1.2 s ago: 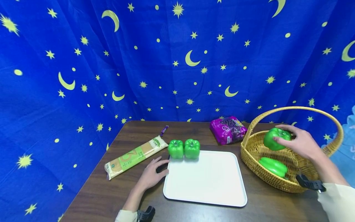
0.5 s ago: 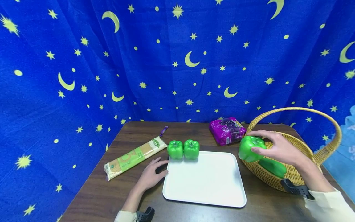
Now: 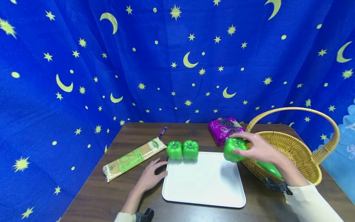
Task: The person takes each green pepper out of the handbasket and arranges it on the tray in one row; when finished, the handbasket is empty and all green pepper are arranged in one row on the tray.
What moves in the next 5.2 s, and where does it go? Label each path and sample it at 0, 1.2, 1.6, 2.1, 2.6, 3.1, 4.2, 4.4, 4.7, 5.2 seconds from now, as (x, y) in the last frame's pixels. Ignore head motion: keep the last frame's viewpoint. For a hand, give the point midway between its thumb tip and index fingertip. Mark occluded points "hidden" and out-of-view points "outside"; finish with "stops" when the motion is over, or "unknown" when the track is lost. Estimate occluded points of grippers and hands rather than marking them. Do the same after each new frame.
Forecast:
green bell pepper: (235, 150) (210, 150) stops
green bell pepper: (271, 169) (271, 169) (271, 169) (271, 169) (271, 169) (271, 169) (271, 169) (271, 168) (270, 167) (270, 160)
right hand: (231, 144) (205, 147) (203, 147) (204, 147) (206, 146) (223, 146) (264, 154) (264, 158) (263, 157) (264, 149)

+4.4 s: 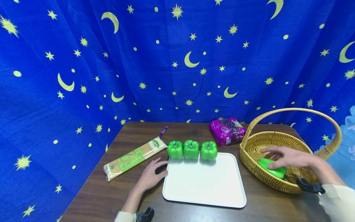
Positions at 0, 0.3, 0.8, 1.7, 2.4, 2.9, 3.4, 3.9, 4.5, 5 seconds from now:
green bell pepper: (272, 168) (271, 167) (271, 161) (268, 157) (271, 154) (268, 153) (267, 152) (265, 148) (250, 152) (233, 150)
right hand: (265, 158) (264, 157) (265, 150) (266, 154) (267, 150) (266, 149) (266, 148) (263, 145) (249, 149) (232, 149)

